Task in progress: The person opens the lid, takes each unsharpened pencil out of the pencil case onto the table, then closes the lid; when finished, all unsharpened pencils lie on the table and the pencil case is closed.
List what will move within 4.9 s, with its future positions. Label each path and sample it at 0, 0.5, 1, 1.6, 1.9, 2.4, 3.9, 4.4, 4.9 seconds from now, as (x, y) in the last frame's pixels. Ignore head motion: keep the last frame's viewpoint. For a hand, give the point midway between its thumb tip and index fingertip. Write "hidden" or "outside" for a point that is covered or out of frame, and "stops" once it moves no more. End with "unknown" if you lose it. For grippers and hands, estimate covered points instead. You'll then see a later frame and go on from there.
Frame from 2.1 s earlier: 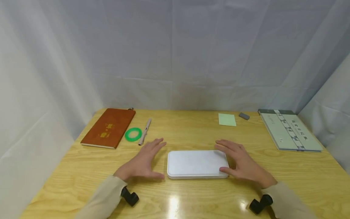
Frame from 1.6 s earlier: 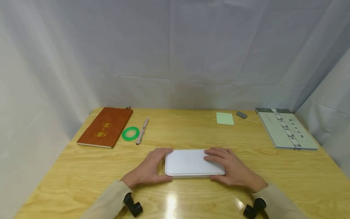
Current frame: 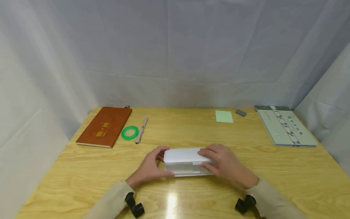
white pencil case with hinged lid: (195, 161) (196, 156) stops
dark green striped pencil: hidden (196, 154) (196, 154) (196, 154) (196, 154) (196, 154) (251, 155) stops
dark blue striped pencil: hidden hidden hidden hidden hidden hidden (196, 155) (196, 156) (219, 149)
right hand: (194, 157) (196, 134) (195, 128) (196, 143) (199, 156) (198, 156) (206, 154) (192, 155) (213, 149)

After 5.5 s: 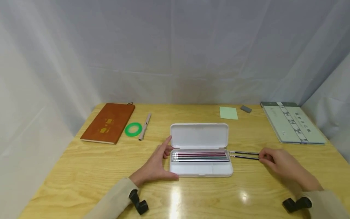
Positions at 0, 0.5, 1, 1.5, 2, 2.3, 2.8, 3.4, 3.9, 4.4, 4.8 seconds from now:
red striped pencil: (200, 153) (200, 153) (200, 153) (200, 155) (201, 154) (219, 150) (260, 163) (256, 156) stops
red striped pencil: hidden hidden hidden hidden hidden (200, 157) (200, 157) (200, 157) (200, 157) (202, 151) (237, 151)
right hand: (252, 158) (230, 150) (200, 154) (197, 154) (201, 153) (217, 150) (255, 162) (249, 150) (207, 153) (203, 149) (237, 151)

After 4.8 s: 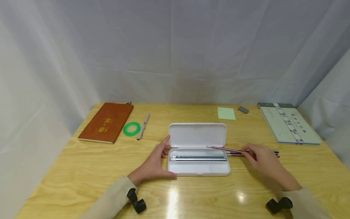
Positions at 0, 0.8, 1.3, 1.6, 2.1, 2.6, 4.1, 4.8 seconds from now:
red striped pencil: (235, 151) (255, 161) (252, 157) stops
green striped pencil: (198, 156) (198, 156) (198, 156) (198, 156) (198, 157) (235, 155) (254, 157) (254, 157)
red striped pencil: hidden hidden hidden hidden hidden (197, 157) (197, 155) (255, 161)
right hand: (235, 151) (256, 161) (244, 151) (212, 151) (201, 155) (235, 155) (203, 154) (254, 160)

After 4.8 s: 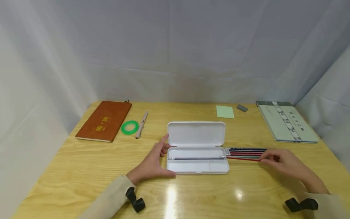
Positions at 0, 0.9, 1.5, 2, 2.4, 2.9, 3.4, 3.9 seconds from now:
dark blue striped pencil: (197, 159) (197, 159) (197, 159) (199, 147) (249, 156) (256, 161) stops
right hand: (253, 159) (246, 151) (201, 156) (206, 147) (250, 157) (259, 160) (223, 149) (196, 159)

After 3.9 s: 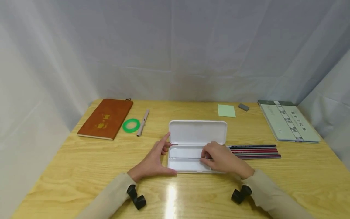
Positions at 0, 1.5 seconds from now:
dark striped pencil: (197, 158) (256, 161)
right hand: (197, 158) (251, 160)

